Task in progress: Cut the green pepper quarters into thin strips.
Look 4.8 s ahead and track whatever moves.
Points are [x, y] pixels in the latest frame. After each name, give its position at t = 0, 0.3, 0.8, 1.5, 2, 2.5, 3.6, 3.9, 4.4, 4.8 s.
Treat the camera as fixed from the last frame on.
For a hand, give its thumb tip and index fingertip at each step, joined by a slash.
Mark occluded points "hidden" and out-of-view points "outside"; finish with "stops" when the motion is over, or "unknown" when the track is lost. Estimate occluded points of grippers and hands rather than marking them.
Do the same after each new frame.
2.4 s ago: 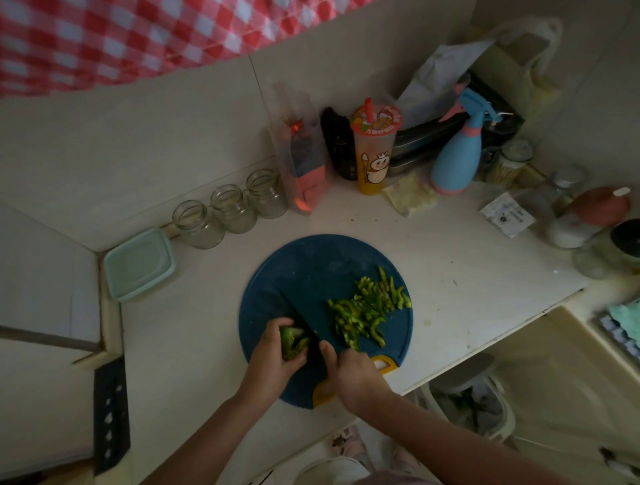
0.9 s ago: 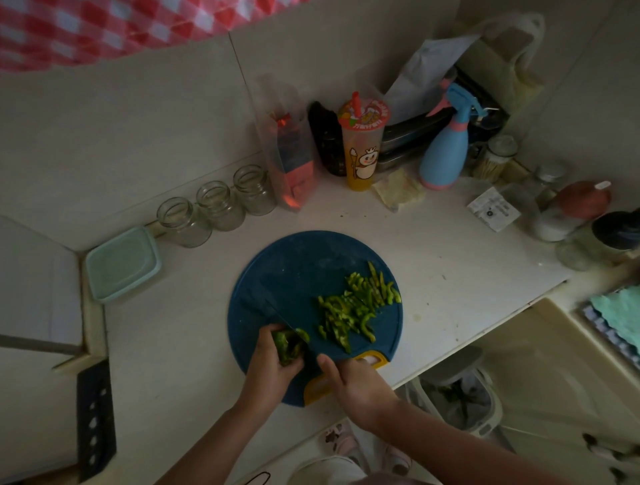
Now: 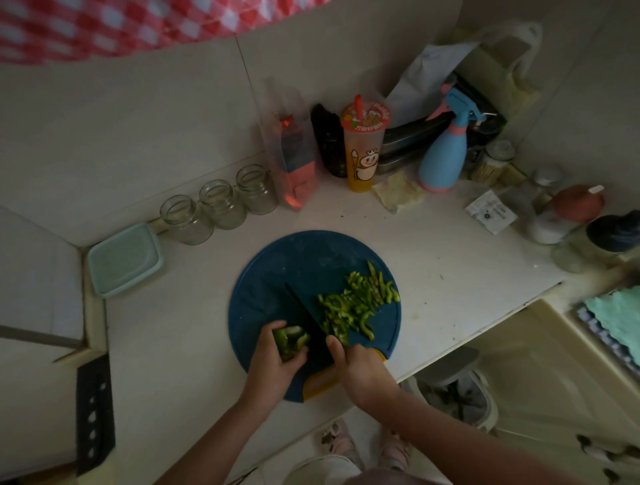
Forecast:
dark kitchen knife: [312, 317] [304, 333] [305, 342] [301, 336] [293, 327] [309, 319] [307, 338] [307, 338] [300, 327] [314, 330]
right hand: [325, 338]/[344, 373] [324, 351]/[351, 390] [326, 359]/[350, 399] [323, 355]/[343, 395] [311, 344]/[329, 381] [328, 340]/[353, 378] [330, 355]/[358, 392] [332, 355]/[357, 392] [315, 342]/[336, 379] [336, 346]/[360, 385]

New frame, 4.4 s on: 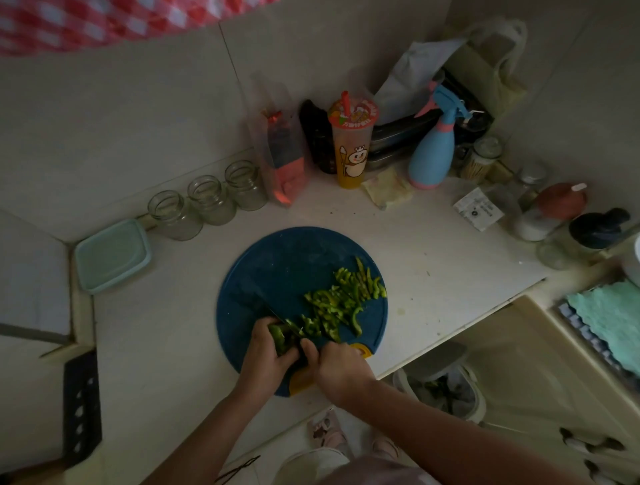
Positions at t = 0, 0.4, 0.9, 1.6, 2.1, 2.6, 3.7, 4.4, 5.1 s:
dark kitchen knife: [285, 322] [299, 325] [287, 339] [290, 342] [290, 340] [292, 341] [284, 326] [308, 314] [289, 333]
right hand: [300, 337]/[320, 373] [320, 341]/[343, 379] [308, 360]/[334, 393] [314, 366]/[336, 388] [316, 364]/[337, 390] [317, 363]/[336, 386] [303, 338]/[327, 375] [323, 327]/[340, 368] [315, 356]/[342, 388]

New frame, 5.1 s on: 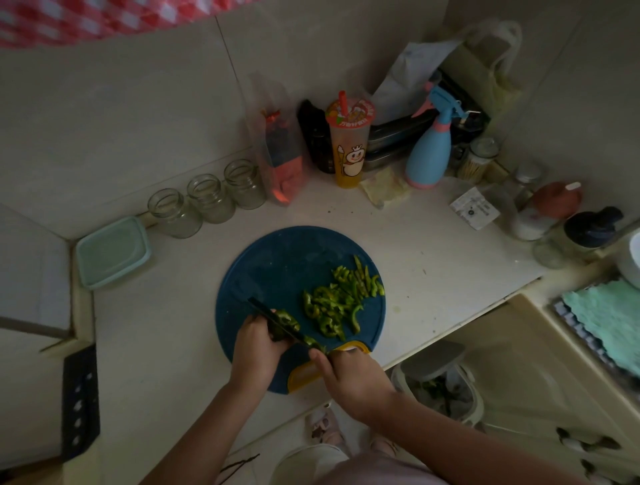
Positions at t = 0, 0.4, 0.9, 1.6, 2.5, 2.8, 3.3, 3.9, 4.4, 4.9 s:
dark kitchen knife: [285, 328] [288, 328] [285, 327] [289, 329] [283, 320] [285, 321] [280, 309] [281, 309] [271, 327] [272, 327]
green pepper quarters: [281, 326] [283, 327] [284, 325] [285, 325] [288, 330] [289, 332] [286, 329] [269, 328] [271, 335] [271, 337]
left hand: [295, 336]/[278, 313] [298, 336]/[282, 324] [291, 333]/[278, 322] [292, 333]/[278, 324] [296, 336]/[282, 333] [297, 338]/[285, 334] [292, 336]/[287, 333] [276, 324]/[268, 319] [266, 330]/[270, 332] [268, 330]/[265, 333]
right hand: [310, 351]/[337, 382] [313, 352]/[337, 387] [311, 350]/[335, 386] [313, 352]/[335, 383] [302, 342]/[323, 377] [304, 342]/[326, 377] [295, 330]/[314, 365] [298, 324]/[321, 361] [292, 349]/[318, 378] [295, 348]/[318, 377]

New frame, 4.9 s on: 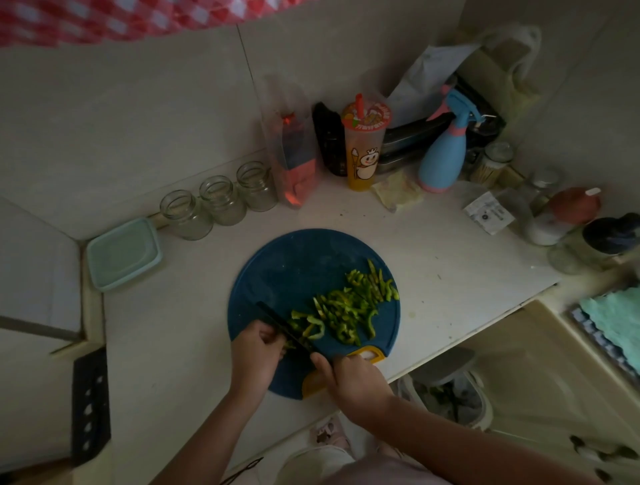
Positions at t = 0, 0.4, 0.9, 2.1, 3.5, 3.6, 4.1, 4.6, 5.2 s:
right hand: [312, 354]/[335, 383] [310, 353]/[328, 379] [309, 343]/[324, 378] [309, 353]/[322, 391] [310, 350]/[329, 370] [310, 351]/[332, 380] [313, 354]/[334, 386] [307, 359]/[332, 388] [298, 345]/[324, 376]

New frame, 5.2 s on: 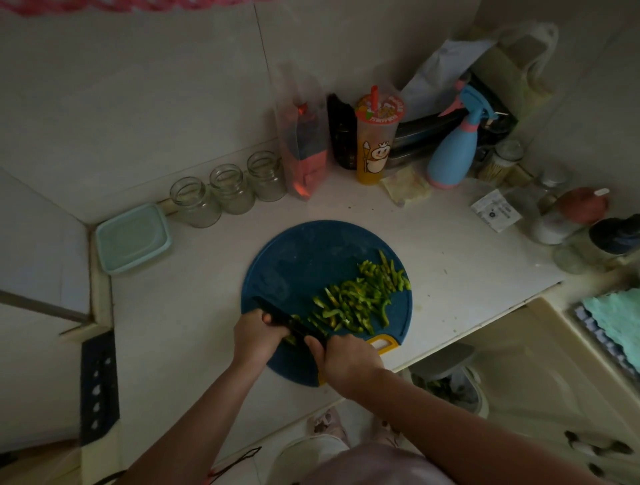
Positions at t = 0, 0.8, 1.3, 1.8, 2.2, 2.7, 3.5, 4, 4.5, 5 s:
dark kitchen knife: [285, 321] [287, 335] [291, 334] [278, 321] [298, 319] [300, 323] [312, 304] [293, 326] [294, 328] [283, 315]
green pepper quarters: [289, 335] [285, 341] [286, 339] [286, 342] [291, 334] [287, 318] [292, 330] stops
left hand: [289, 333]/[276, 332] [278, 339]/[283, 335] [282, 334]/[284, 334] [284, 338]/[284, 336] [289, 326]/[283, 323] [297, 323]/[285, 313] [290, 325]/[286, 318] [286, 331]/[290, 327] [286, 334]/[288, 328] [292, 334]/[295, 328]
right hand: [306, 333]/[330, 364] [311, 354]/[329, 385] [312, 350]/[327, 385] [294, 336]/[310, 360] [317, 335]/[333, 370] [320, 341]/[337, 374] [324, 323]/[337, 358] [317, 350]/[335, 385] [319, 340]/[328, 367] [299, 333]/[315, 358]

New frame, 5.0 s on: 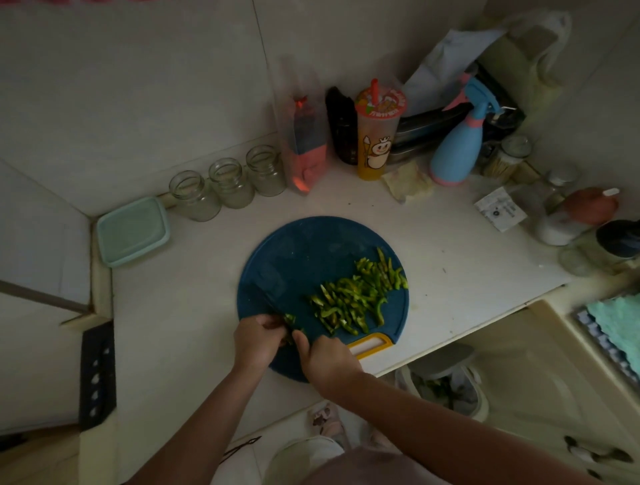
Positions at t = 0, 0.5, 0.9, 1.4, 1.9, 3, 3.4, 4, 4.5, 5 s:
dark kitchen knife: [278, 311] [311, 296] [290, 321] [292, 328] [288, 329] [297, 322] [298, 325] [281, 307] [307, 300] [293, 314]
green pepper quarters: [287, 328] [287, 329] [286, 326] [286, 327] [286, 332] [287, 332] [288, 333] [283, 328] [276, 312] [288, 325]
left hand: [287, 330]/[290, 324] [279, 317]/[274, 313] [281, 323]/[269, 313] [282, 327]/[281, 318] [280, 332]/[283, 327] [284, 319]/[282, 318] [291, 325]/[285, 343] [286, 332]/[284, 339] [276, 313]/[277, 325] [289, 331]/[285, 336]
right hand: [293, 329]/[309, 354] [328, 313]/[329, 344] [313, 338]/[329, 371] [310, 347]/[329, 386] [309, 350]/[332, 384] [338, 353]/[336, 317] [343, 359]/[334, 317] [298, 318]/[305, 349] [323, 323]/[334, 358] [317, 332]/[341, 368]

